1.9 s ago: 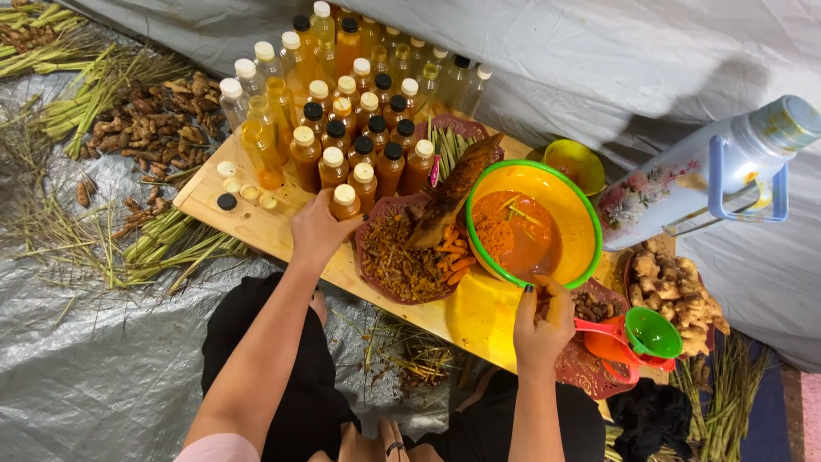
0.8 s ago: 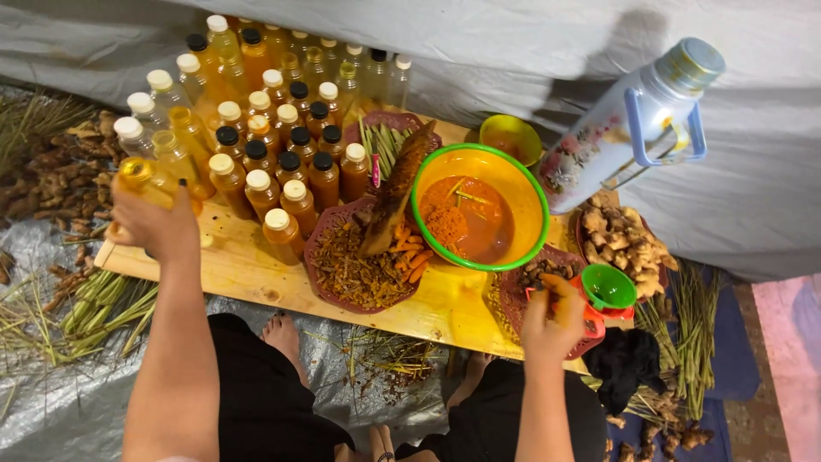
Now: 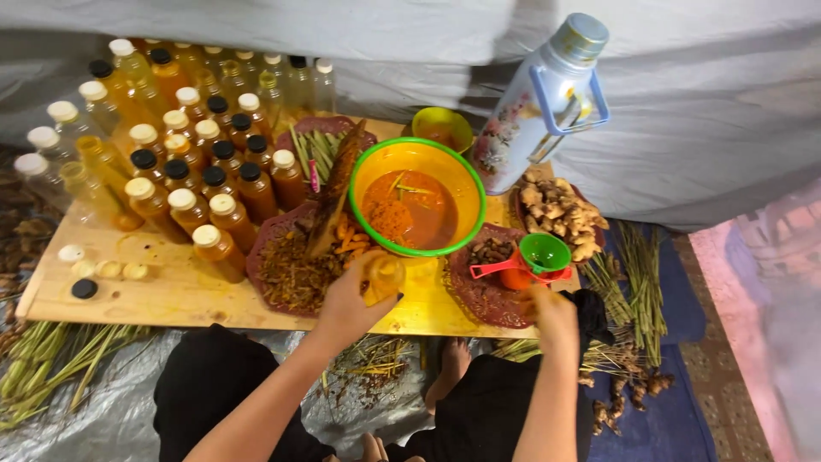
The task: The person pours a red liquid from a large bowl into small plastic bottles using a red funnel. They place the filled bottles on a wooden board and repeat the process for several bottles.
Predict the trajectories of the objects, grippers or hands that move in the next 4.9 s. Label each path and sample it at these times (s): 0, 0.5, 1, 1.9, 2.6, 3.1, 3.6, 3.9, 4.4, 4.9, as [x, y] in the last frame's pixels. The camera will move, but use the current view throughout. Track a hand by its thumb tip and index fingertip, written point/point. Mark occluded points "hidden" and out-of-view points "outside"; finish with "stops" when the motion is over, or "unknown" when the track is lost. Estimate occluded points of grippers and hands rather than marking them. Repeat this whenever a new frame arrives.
green funnel: [544, 253] [538, 260] [552, 245] [406, 257] [426, 279] stops
red strainer: [520, 264] [520, 264] [520, 264] [520, 264] [533, 255] [485, 227] [431, 229] [421, 243] [423, 258] [426, 255]
orange plastic mug: [517, 278] [517, 278] [517, 278] [517, 278] [517, 278] [517, 278] [517, 278] [528, 266] [552, 214] [445, 212]
left hand: [396, 297]/[377, 258] [399, 295]/[388, 260] [398, 296]/[387, 259] [394, 296]/[378, 260] [360, 297]/[359, 262] [395, 325]/[410, 304] [408, 285]/[425, 289] [384, 286]/[399, 288] [384, 304]/[393, 301] [374, 314]/[383, 306]
right hand: [532, 287]/[527, 291] [548, 276]/[562, 278] [566, 267]/[584, 256] [439, 262]/[453, 241] [485, 255]/[489, 257] [453, 302]/[440, 301] [475, 305]/[473, 296] [534, 295]/[550, 283] [556, 244]/[551, 238] [446, 222]/[447, 222]

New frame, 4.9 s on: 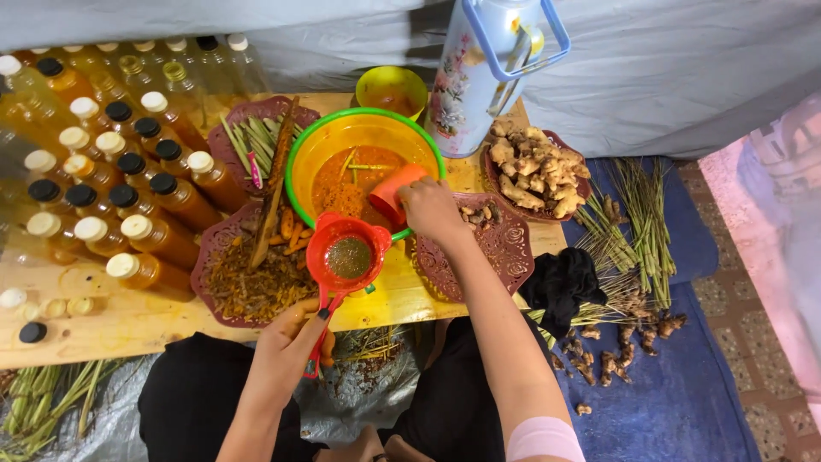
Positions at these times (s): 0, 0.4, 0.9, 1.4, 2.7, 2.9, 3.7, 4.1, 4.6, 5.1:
red strainer: [346, 255] [344, 248] [335, 256] [318, 268] [304, 272] [302, 272] [307, 268] [318, 262] [318, 262] [312, 268]
orange plastic mug: [398, 193] [392, 174] [378, 206] [371, 180] [333, 215] [331, 215] [395, 180] [389, 192] [387, 204] [375, 201]
left hand: [321, 318]/[334, 306] [315, 317]/[327, 306] [317, 317]/[327, 302] [318, 318]/[331, 302] [323, 302]/[334, 292] [320, 299]/[331, 292] [316, 300]/[333, 295] [314, 312]/[330, 297] stops
right hand: [404, 202]/[407, 201] [405, 191]/[401, 188] [396, 211]/[395, 211] [420, 182]/[413, 181] [389, 227]/[385, 229] [388, 232]/[385, 239] [417, 192]/[415, 195] [411, 198]/[402, 191] [407, 208]/[400, 211] [418, 199]/[414, 200]

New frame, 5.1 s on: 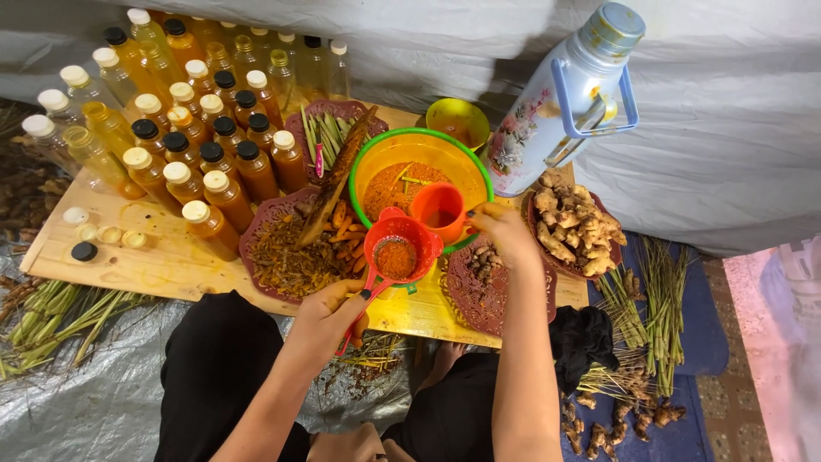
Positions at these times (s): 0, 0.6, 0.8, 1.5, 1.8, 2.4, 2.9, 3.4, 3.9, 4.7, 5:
orange plastic mug: [439, 212] [449, 206] [445, 206] [444, 198] [475, 180] [446, 210] [446, 204] [427, 220] [457, 200] [436, 208] [432, 203]
right hand: [472, 220]/[468, 220] [474, 225]/[477, 227] [467, 229]/[465, 231] [468, 229]/[461, 233] [498, 212]/[503, 213] [452, 225]/[450, 221] [460, 214]/[455, 208] [449, 228]/[445, 229] [491, 214]/[489, 213] [461, 233]/[457, 235] [455, 232]/[452, 237]

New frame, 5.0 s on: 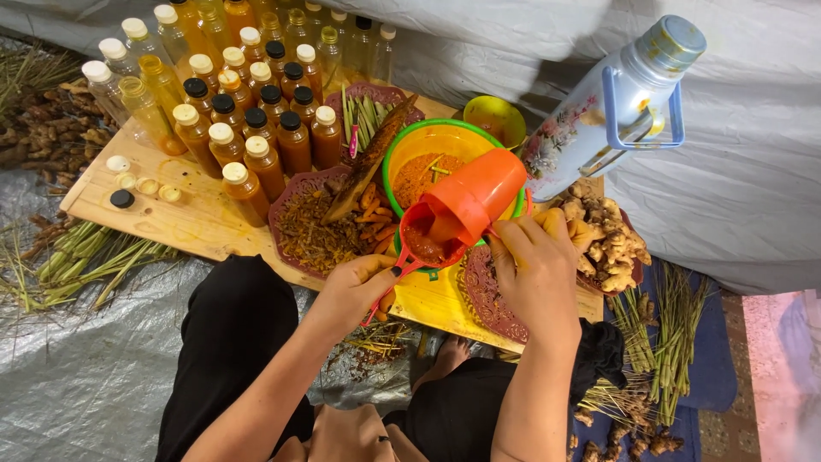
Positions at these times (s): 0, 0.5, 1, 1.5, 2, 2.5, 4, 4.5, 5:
orange plastic mug: [475, 195] [486, 185] [497, 197] [473, 202] [471, 192] [450, 208] [472, 203] [533, 224] [532, 282]
left hand: [394, 273]/[402, 268] [395, 268]/[403, 265] [395, 271]/[404, 268] [381, 279]/[397, 273] [375, 272]/[386, 272] [379, 267]/[393, 264] [393, 255]/[402, 258] stops
right hand: [493, 226]/[490, 232] [505, 222]/[501, 229] [509, 209]/[505, 208] [483, 209]/[482, 203] [480, 200]/[481, 197] [460, 218]/[459, 219] [483, 234]/[478, 243] [546, 263]/[544, 256] [545, 318]/[541, 321]

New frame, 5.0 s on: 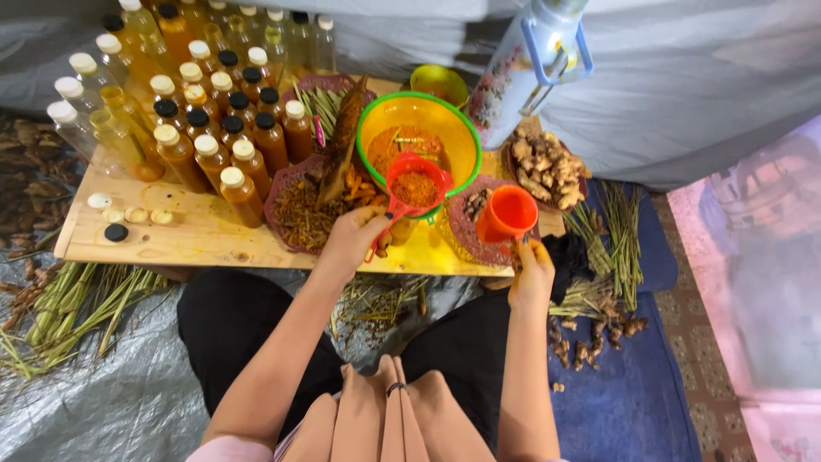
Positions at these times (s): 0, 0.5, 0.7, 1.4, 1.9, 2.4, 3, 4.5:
orange plastic mug: [507, 213] [492, 187] [463, 151] [437, 146] [444, 143] [456, 139] [463, 143] [457, 135]
right hand: [524, 240]/[521, 243] [507, 206]/[503, 211] [474, 171]/[478, 165] [443, 158]/[442, 156] [439, 183]/[435, 180] [482, 152]/[476, 148] [484, 158]/[484, 159] [481, 163]/[473, 169]

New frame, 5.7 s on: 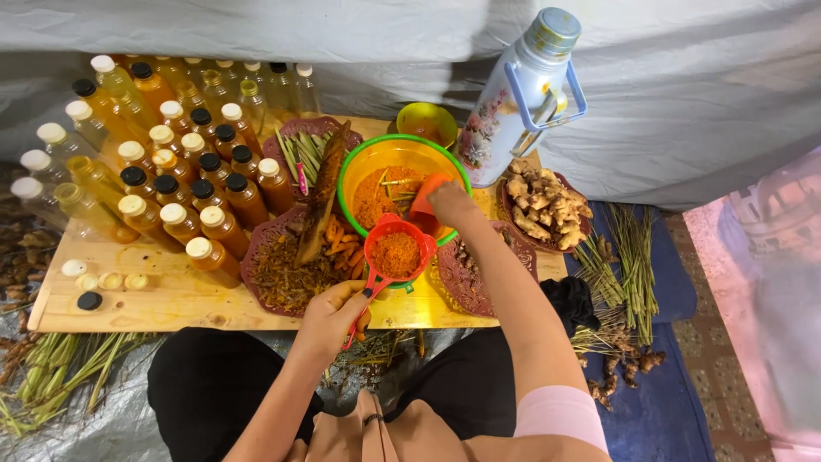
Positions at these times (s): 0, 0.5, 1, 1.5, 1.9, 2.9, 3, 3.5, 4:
orange plastic mug: [431, 201] [415, 211] [437, 208] [439, 216] [427, 217] [435, 193] [434, 193] [431, 207] [417, 212]
right hand: [441, 206]/[440, 207] [444, 222]/[438, 219] [473, 221]/[470, 218] [466, 238]/[460, 241] [459, 239]/[451, 246] [448, 201]/[443, 198] [447, 199]/[442, 198] [449, 205]/[446, 209] [447, 224]/[441, 225]

